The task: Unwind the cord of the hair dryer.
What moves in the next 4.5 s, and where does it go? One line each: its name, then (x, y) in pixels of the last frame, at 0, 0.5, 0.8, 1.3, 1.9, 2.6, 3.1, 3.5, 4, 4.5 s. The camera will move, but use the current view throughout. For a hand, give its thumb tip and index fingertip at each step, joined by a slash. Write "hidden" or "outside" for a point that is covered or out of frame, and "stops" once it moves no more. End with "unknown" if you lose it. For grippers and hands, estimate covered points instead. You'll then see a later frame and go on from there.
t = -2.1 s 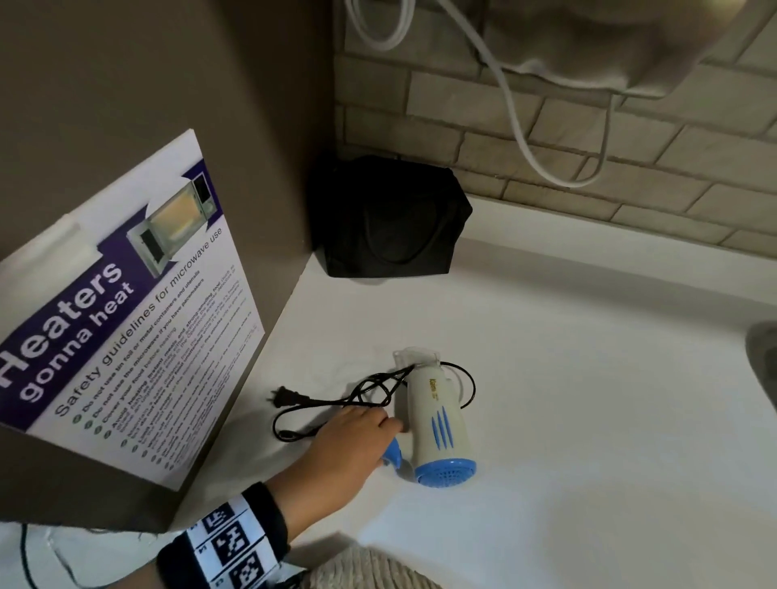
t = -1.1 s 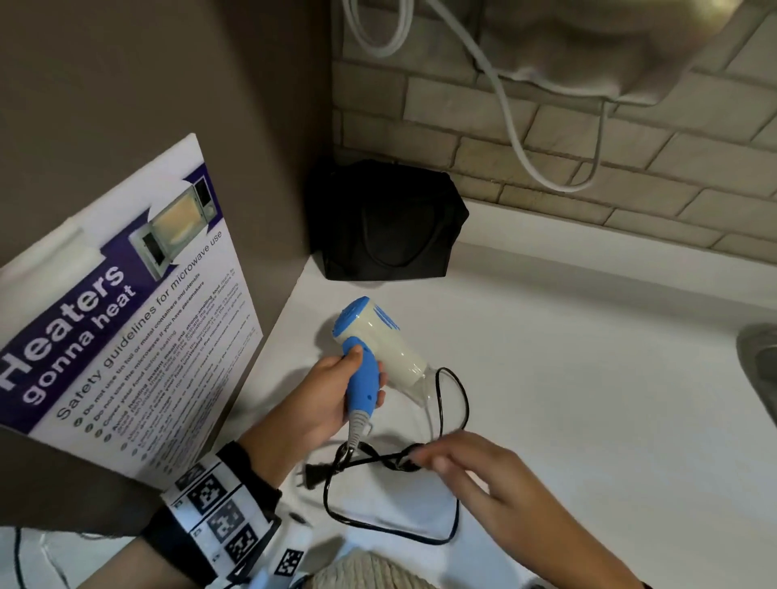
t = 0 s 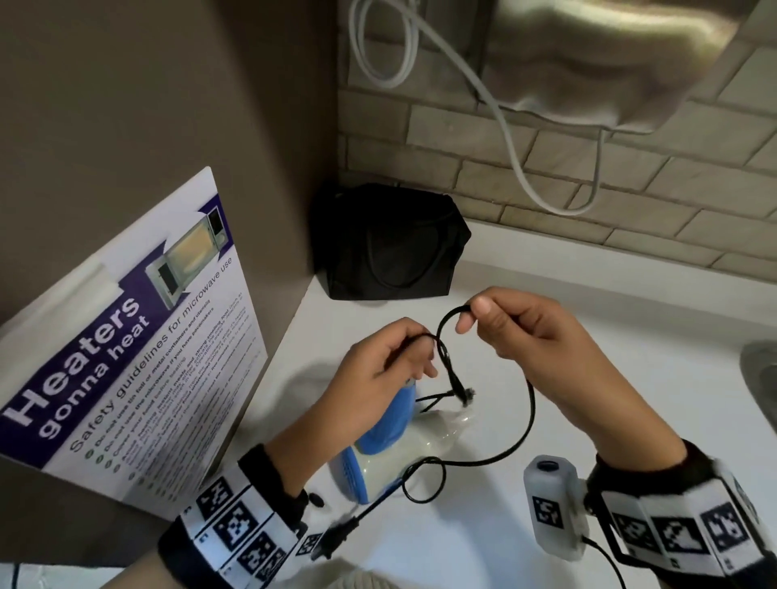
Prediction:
white and blue hair dryer with black cord: (391, 447) (385, 449) (395, 457) (385, 456) (391, 484) (393, 490) (388, 490) (384, 491) (402, 496) (404, 508)
left hand: (425, 343)/(431, 359) (363, 316)/(389, 324) (397, 338)/(428, 331) (362, 343)/(375, 357) (388, 344)/(422, 344) (373, 335)/(399, 360) (320, 351)/(321, 357) (293, 338)/(308, 329) (332, 335)/(361, 334) (354, 363)/(357, 380)
right hand: (477, 298)/(460, 332) (494, 336)/(484, 363) (453, 335)/(423, 348) (451, 366)/(435, 368) (419, 333)/(427, 293) (427, 360)/(414, 370) (483, 350)/(470, 355) (538, 364)/(525, 364) (501, 339)/(498, 332) (359, 358)/(342, 330)

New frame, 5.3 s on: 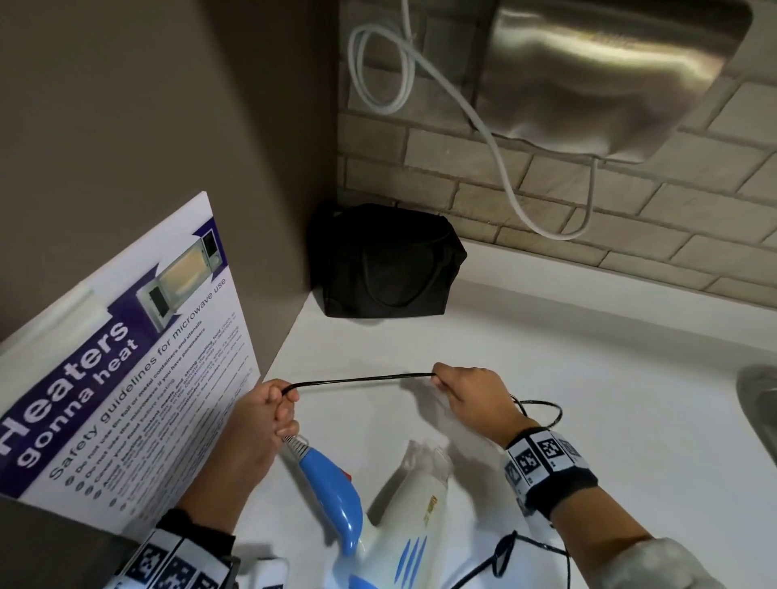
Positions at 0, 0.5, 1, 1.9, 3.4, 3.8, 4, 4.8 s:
white and blue hair dryer with black cord: (388, 525) (396, 525) (404, 534) (403, 530) (404, 529) (405, 528) (405, 529) (401, 536)
left hand: (282, 395)/(286, 395) (289, 420)/(309, 426) (395, 395)/(402, 365) (305, 375)/(314, 400) (306, 391)/(314, 377) (289, 389)/(288, 380) (290, 376)/(293, 380) (354, 412)/(361, 434)
right hand: (436, 378)/(442, 386) (476, 371)/(480, 382) (427, 412)/(409, 400) (443, 387)/(431, 389) (466, 398)/(454, 411) (498, 373)/(483, 368) (496, 375)/(484, 373) (360, 405)/(341, 396)

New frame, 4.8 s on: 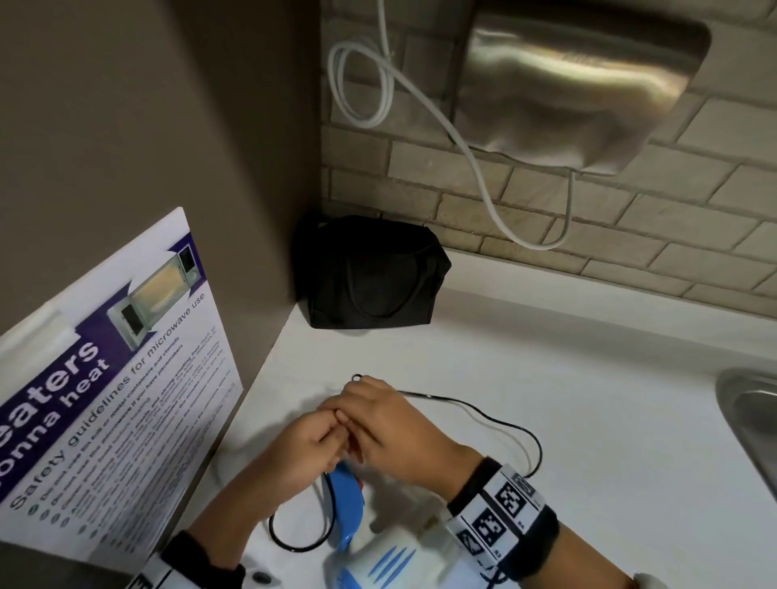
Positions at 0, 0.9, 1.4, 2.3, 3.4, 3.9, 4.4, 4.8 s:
left hand: (338, 426)/(345, 448) (266, 431)/(278, 430) (259, 440)/(270, 443) (323, 418)/(334, 426) (317, 412)/(323, 425) (351, 419)/(373, 405) (313, 382)/(330, 402) (291, 374)/(315, 381)
right hand: (344, 419)/(324, 410) (430, 399)/(418, 406) (469, 388)/(468, 397) (460, 405)/(442, 403) (438, 404)/(423, 409) (425, 408)/(406, 409) (404, 406)/(400, 411) (424, 380)/(422, 403)

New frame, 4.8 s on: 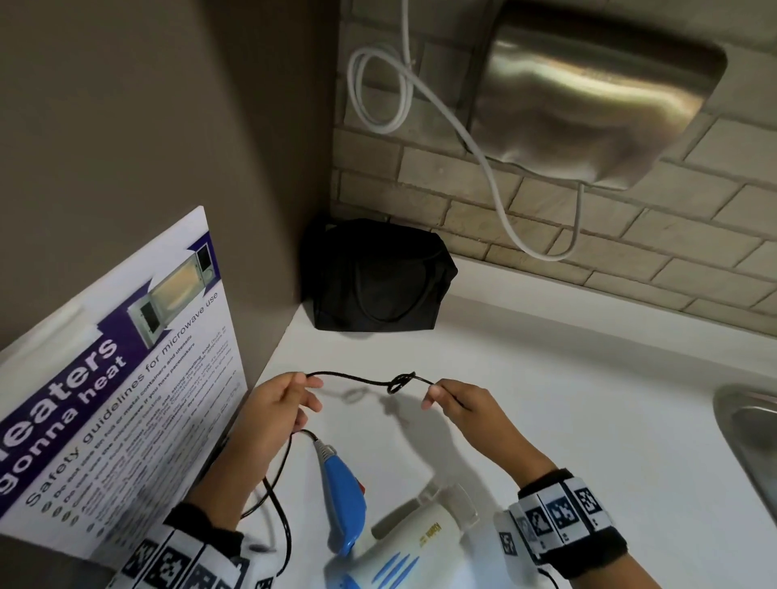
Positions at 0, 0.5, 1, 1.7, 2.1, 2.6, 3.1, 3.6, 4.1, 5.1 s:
left hand: (298, 376)/(322, 383) (388, 406)/(388, 406) (337, 375)/(355, 380) (341, 383)/(353, 364) (355, 403)/(382, 372) (342, 370)/(356, 383) (343, 376)/(345, 398) (347, 380)/(358, 378) (355, 381)/(364, 383) (351, 382)/(367, 395)
right hand: (431, 386)/(427, 409) (410, 393)/(406, 428) (456, 374)/(437, 372) (409, 429)/(384, 406) (395, 433)/(386, 373) (397, 416)/(397, 408) (396, 402)/(427, 415) (407, 397)/(430, 416) (422, 378)/(410, 346) (394, 377)/(378, 399)

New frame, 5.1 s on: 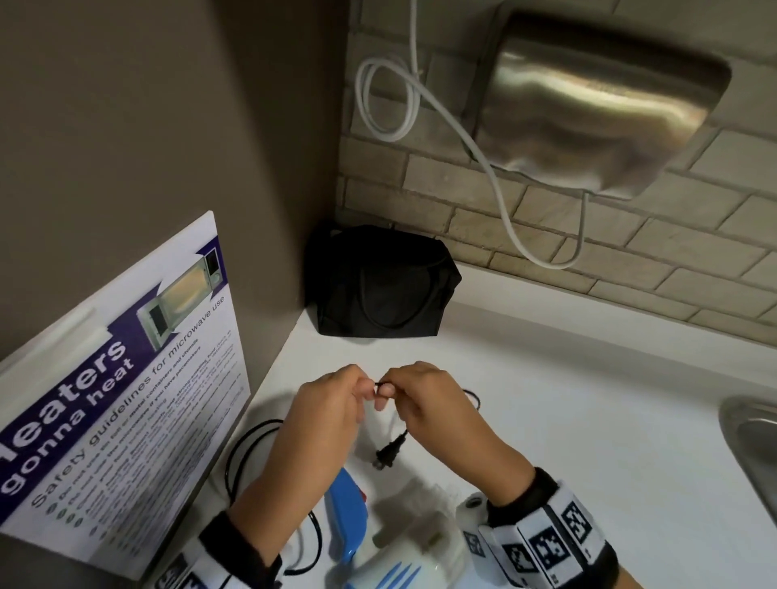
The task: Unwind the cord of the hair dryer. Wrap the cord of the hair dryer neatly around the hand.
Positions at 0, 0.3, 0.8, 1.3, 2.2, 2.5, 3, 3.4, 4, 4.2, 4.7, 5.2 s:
white and blue hair dryer with black cord: (396, 556) (394, 557) (396, 560) (393, 561) (396, 558) (391, 567) (383, 575) (387, 568) (396, 579) (394, 580) (375, 571) (375, 562)
left hand: (356, 387)/(371, 401) (304, 355)/(326, 375) (285, 350)/(308, 369) (315, 373)/(334, 381) (367, 394)/(371, 382) (311, 406)/(325, 401) (270, 427)/(287, 456) (313, 456)/(327, 472) (397, 410)/(399, 403) (389, 398)/(400, 415) (388, 428)/(425, 401) (383, 386)/(400, 311)
right hand: (399, 384)/(382, 405) (444, 396)/(429, 400) (465, 380)/(467, 396) (521, 413)/(503, 423) (498, 422)/(506, 418) (478, 419)/(487, 396) (322, 460)/(308, 417) (317, 429)/(309, 433) (378, 359)/(359, 358) (374, 353)/(362, 369) (397, 356)/(368, 375) (371, 404)/(363, 417)

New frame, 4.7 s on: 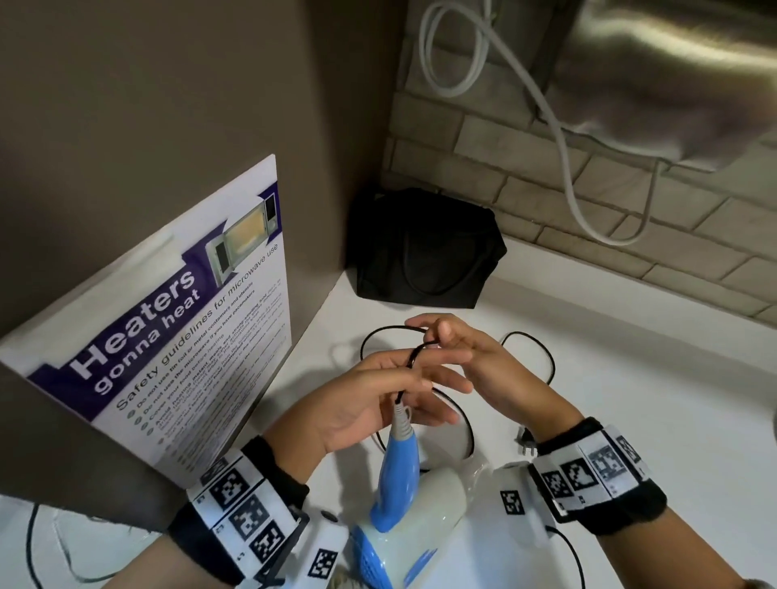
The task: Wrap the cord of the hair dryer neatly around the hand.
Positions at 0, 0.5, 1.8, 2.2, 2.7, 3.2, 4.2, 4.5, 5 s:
white and blue hair dryer with black cord: (408, 512) (408, 505) (411, 476) (380, 435) (361, 395) (374, 393) (380, 462) (377, 468) (376, 470)
left hand: (429, 384)/(469, 361) (428, 342)/(449, 271) (472, 358)/(520, 314) (417, 328)/(426, 205) (377, 285)/(380, 223) (428, 275)/(455, 299) (392, 307)/(386, 254) (379, 314)/(368, 272) (414, 290)/(453, 301)
right hand: (442, 318)/(410, 334) (411, 362)/(402, 373) (408, 271)/(402, 289) (414, 372)/(403, 375) (459, 365)/(442, 376) (456, 253)/(432, 266) (423, 375)/(405, 373) (431, 370)/(426, 383) (418, 275)/(416, 288)

